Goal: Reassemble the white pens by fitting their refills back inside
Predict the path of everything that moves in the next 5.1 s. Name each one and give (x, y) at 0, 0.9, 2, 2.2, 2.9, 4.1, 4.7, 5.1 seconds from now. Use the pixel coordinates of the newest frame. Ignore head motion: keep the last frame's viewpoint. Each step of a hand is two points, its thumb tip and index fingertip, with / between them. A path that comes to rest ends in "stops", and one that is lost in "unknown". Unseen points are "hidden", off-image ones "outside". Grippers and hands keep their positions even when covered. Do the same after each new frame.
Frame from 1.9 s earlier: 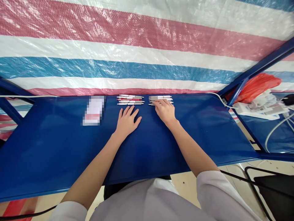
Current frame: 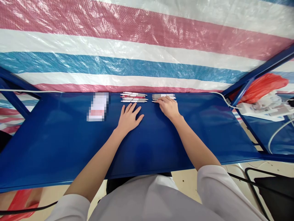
white pen barrel: (129, 101) (129, 101) (131, 103) (132, 104) (134, 113) (138, 117) stops
right hand: (160, 103)/(156, 102) (142, 117)/(143, 110) (142, 117)/(143, 109) (142, 117)/(143, 109) (147, 107)/(146, 102) (145, 99)/(146, 100) stops

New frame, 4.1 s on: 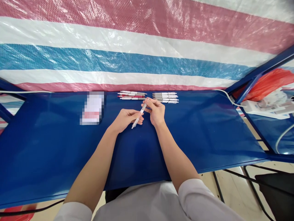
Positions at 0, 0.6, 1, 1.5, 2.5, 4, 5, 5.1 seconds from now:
white pen barrel: (138, 119) (138, 118) (139, 119) (139, 121) (139, 119) (139, 113) (136, 123) (136, 123)
grey pen grip section: (145, 106) (145, 105) (144, 106) (146, 105) (145, 106) (144, 105) (151, 97) (154, 92)
left hand: (143, 114)/(143, 115) (142, 114)/(143, 113) (142, 113)/(143, 113) (143, 115)/(145, 116) (143, 114)/(143, 110) (144, 113)/(142, 109) (143, 115)/(143, 114) (142, 115)/(143, 113)
right hand: (146, 99)/(147, 100) (147, 99)/(146, 97) (146, 100)/(147, 98) (148, 100)/(146, 98) (146, 101)/(148, 98) (146, 101)/(147, 99) (156, 93)/(156, 89) (158, 88)/(158, 84)

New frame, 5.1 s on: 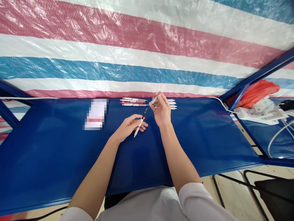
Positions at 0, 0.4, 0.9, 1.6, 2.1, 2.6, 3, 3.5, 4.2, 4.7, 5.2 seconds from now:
white pen barrel: (139, 128) (136, 124) (138, 122) (139, 121) (139, 122) (135, 116) (136, 119) (139, 119) (143, 122) (135, 119) (134, 117)
grey pen grip section: (155, 99) (158, 105) (157, 109) (158, 109) (158, 109) (158, 109) (159, 109) (159, 109) (159, 109) hidden hidden
black pen refill: (146, 111) (141, 109) (137, 107) (138, 107) (139, 107) (141, 109) (144, 115) (145, 115) (148, 115) (155, 112) (148, 114)
left hand: (144, 120)/(144, 119) (140, 116)/(142, 114) (141, 115)/(140, 112) (141, 115)/(140, 112) (142, 115)/(141, 111) (141, 115)/(140, 111) (142, 119)/(142, 116) (144, 119)/(143, 118) (147, 124)/(146, 118) (136, 114)/(136, 112) (136, 114)/(134, 111)
right hand: (159, 97)/(158, 93) (155, 104)/(154, 101) (157, 110)/(154, 110) (159, 109)/(154, 109) (154, 110)/(149, 108) (150, 109)/(148, 105) (147, 110)/(146, 109) (145, 113)/(146, 112) (150, 112)/(148, 108) (161, 105)/(160, 101) (151, 108)/(149, 104)

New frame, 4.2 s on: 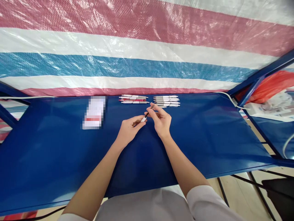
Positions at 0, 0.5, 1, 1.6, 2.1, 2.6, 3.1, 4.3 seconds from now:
white pen barrel: (142, 120) (134, 118) (133, 116) (133, 115) (135, 117) (134, 115) (131, 114) (130, 111)
black pen refill: (148, 113) (156, 109) (148, 113) (148, 112) (145, 115) (144, 115) (146, 114) (147, 115)
left hand: (147, 123)/(146, 116) (135, 113)/(136, 110) (134, 112)/(133, 109) (136, 115)/(133, 111) (137, 117)/(137, 116) (137, 117)/(136, 114) (133, 113)/(129, 108) (133, 114)/(133, 107)
right hand: (150, 110)/(148, 105) (163, 102)/(162, 97) (151, 106)/(150, 102) (150, 107)/(150, 104) (147, 109)/(150, 109) (147, 108)/(148, 107) (150, 106)/(148, 103) (150, 106)/(149, 103)

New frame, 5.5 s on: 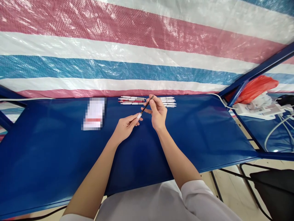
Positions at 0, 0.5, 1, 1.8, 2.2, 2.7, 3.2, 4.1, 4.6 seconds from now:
white pen barrel: (138, 117) (137, 117) (136, 116) (134, 115) (135, 116) (137, 116) (136, 116) (132, 113) (133, 118)
grey pen grip section: hidden hidden hidden hidden (157, 108) (158, 109) (156, 109) (148, 113) (151, 102)
black pen refill: (146, 106) (141, 112) (141, 111) (138, 109) (140, 109) (142, 109) (141, 109) (136, 107) (140, 110)
left hand: (140, 118)/(142, 115) (139, 118)/(140, 114) (137, 118)/(138, 113) (136, 117)/(136, 111) (138, 117)/(137, 112) (139, 117)/(138, 112) (139, 117)/(138, 112) (134, 115)/(134, 111) (135, 119)/(136, 114)
right hand: (151, 100)/(149, 96) (144, 108)/(143, 106) (144, 107)/(144, 107) (159, 108)/(154, 105) (160, 109)/(155, 108) (158, 109)/(156, 109) (155, 111)/(153, 110) (149, 108)/(150, 107) (156, 97)/(158, 97)

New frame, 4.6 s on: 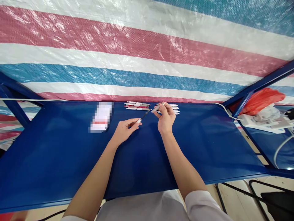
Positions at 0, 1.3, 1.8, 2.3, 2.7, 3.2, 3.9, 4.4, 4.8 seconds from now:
white pen barrel: (138, 122) (139, 124) (140, 125) (140, 124) (142, 123) (147, 118) (145, 124) (146, 123) (145, 128)
grey pen grip section: (156, 109) (155, 110) (155, 111) (152, 113) (148, 116) (153, 112) (152, 115) stops
left hand: (140, 124)/(140, 119) (142, 126)/(143, 123) (142, 127)/(143, 124) (142, 126)/(144, 123) (144, 125)/(145, 121) (149, 120)/(149, 116) (148, 122)/(150, 122) (149, 123)/(149, 122) (149, 124)/(150, 126)
right hand: (161, 104)/(162, 104) (160, 104)/(160, 103) (160, 105)/(161, 103) (156, 108)/(157, 106) (150, 112)/(151, 110) (157, 108)/(158, 107) (155, 110)/(155, 110) (154, 109)/(155, 108) (154, 111)/(155, 112)

